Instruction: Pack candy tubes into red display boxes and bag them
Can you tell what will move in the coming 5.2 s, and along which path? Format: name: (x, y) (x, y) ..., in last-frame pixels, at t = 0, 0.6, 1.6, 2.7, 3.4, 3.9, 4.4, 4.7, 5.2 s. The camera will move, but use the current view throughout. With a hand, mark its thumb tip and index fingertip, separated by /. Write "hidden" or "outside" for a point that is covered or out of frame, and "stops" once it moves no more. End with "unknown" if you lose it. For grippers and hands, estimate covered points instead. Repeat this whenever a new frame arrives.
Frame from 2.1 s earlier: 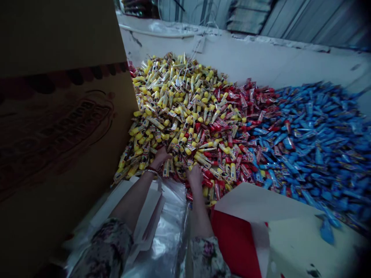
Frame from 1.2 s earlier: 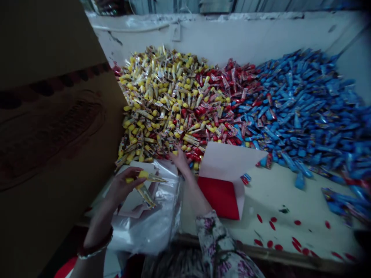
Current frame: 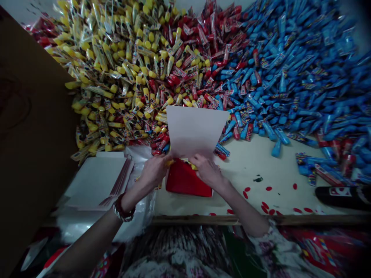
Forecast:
bunch of yellow candy tubes: (168, 164) (163, 169) (172, 168) (173, 168) (159, 166) (172, 171) (177, 165) (178, 167) (174, 166)
small bunch of yellow candy tubes: (192, 165) hidden (197, 167) (186, 169) (182, 166) (188, 166) (188, 166) (185, 164) (182, 162)
left hand: (169, 165)/(172, 162) (174, 166)/(177, 168) (169, 170)/(173, 167) (170, 173)/(174, 174) (165, 162)/(166, 166) (170, 179)/(173, 181) (177, 173)/(178, 176) (180, 182)/(181, 180) (123, 134)/(122, 130)
right hand: (198, 167)/(188, 162) (186, 160)/(182, 163) (202, 164)/(196, 162) (189, 175)/(183, 170) (182, 171)/(179, 170) (187, 169)/(186, 167) (189, 170)/(187, 168) (188, 171)/(184, 169) (184, 171)/(177, 168)

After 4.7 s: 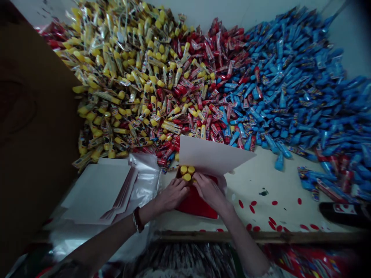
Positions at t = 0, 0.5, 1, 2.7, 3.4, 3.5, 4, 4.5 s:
bunch of yellow candy tubes: hidden hidden hidden hidden (125, 185) (151, 200) (163, 204) (162, 205)
small bunch of yellow candy tubes: hidden hidden hidden (146, 131) (184, 184) (220, 202) (202, 202) (196, 198)
left hand: (188, 194)/(188, 191) (130, 142)/(129, 138) (150, 146)/(146, 143) unknown
right hand: (196, 183)/(192, 181) (193, 183)/(185, 180) (138, 140)/(142, 136) (143, 135)/(151, 132) (176, 187)/(178, 176) (218, 206)/(215, 193) (202, 202)/(197, 195) (197, 198)/(192, 191)

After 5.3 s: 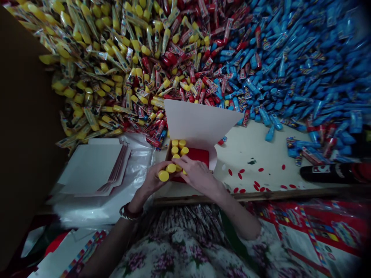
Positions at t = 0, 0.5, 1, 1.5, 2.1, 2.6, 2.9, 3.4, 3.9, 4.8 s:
bunch of yellow candy tubes: (168, 172) (156, 167) (164, 178) (169, 172) (175, 172) (165, 172) (159, 171) (155, 169) (169, 173) (169, 168)
small bunch of yellow candy tubes: (183, 170) (194, 168) (190, 174) (181, 169) (183, 168) (192, 174) (193, 178) (184, 174) (179, 172) (180, 173)
left hand: (177, 173)/(174, 165) (165, 166)/(161, 160) (166, 178)/(165, 170) (164, 174)/(166, 170) (167, 173)/(172, 169) unknown
right hand: (177, 173)/(172, 161) (189, 168)/(191, 162) (186, 172)/(188, 167) (179, 168)/(181, 168) (183, 171)/(182, 166) (196, 171)/(195, 170) (194, 179)/(192, 173) (194, 180)/(185, 180) (187, 180)/(177, 180) (181, 181)/(178, 169)

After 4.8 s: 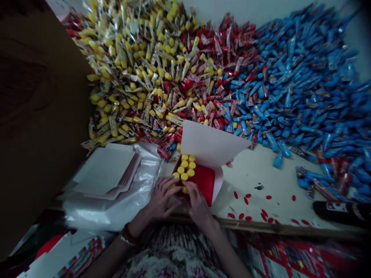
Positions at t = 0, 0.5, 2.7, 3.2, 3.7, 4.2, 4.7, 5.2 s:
bunch of red candy tubes: hidden hidden hidden (156, 142) (143, 186) (201, 160) (195, 160) (198, 156)
bunch of red candy tubes: hidden hidden (190, 122) (175, 134) (268, 152) (227, 177) (217, 173) (210, 158)
left hand: (175, 197)/(179, 185) (167, 162)/(169, 149) unknown
right hand: (186, 196)/(185, 183) (218, 171)/(220, 164) (187, 124)/(187, 125) (179, 137)/(176, 139) (259, 144)/(253, 140) (223, 175)/(218, 165) (215, 169)/(208, 166) (214, 162)/(212, 167)

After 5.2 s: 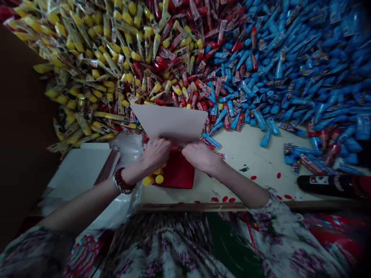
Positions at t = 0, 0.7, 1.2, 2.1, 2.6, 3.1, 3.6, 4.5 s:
bunch of red candy tubes: (173, 147) (173, 148) (172, 149) (168, 148) (172, 156) (173, 158) (178, 155) (167, 156)
bunch of red candy tubes: (184, 148) (182, 149) (182, 153) (183, 160) (180, 155) (202, 164) (189, 162) (178, 155)
left hand: (165, 150)/(166, 150) (165, 150)/(167, 149) (163, 150)/(164, 151) (169, 152)/(167, 148) (162, 159)/(168, 158) (165, 160)/(168, 160) (168, 157)/(171, 161) (156, 148)/(163, 147)
right hand: (188, 152)/(188, 157) (186, 151)/(186, 153) (184, 150)/(184, 154) (193, 161)/(185, 160) (183, 160)/(177, 161) (199, 151)/(198, 152) (194, 174)/(185, 166) (177, 172)/(170, 164)

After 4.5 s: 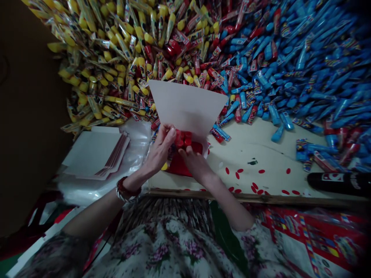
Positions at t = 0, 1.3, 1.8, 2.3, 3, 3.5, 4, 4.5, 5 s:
pair of red candy tubes: hidden hidden hidden hidden (154, 109) (150, 127) (142, 164) (170, 163) (168, 161)
pair of red candy tubes: hidden hidden (219, 134) (244, 123) (207, 98) (208, 105) (242, 130) (198, 174) (195, 169)
left hand: (171, 128)/(177, 129) (172, 161)/(180, 158) (174, 158)/(187, 153) (152, 122)/(152, 123) (161, 99)/(164, 99) unknown
right hand: (187, 158)/(179, 150) (216, 155)/(210, 152) (220, 138)/(220, 133) (241, 123)/(246, 124) (205, 100)/(207, 100) (207, 106)/(206, 100) (233, 122)/(236, 116) (194, 166)/(195, 159) (193, 164)/(186, 161)

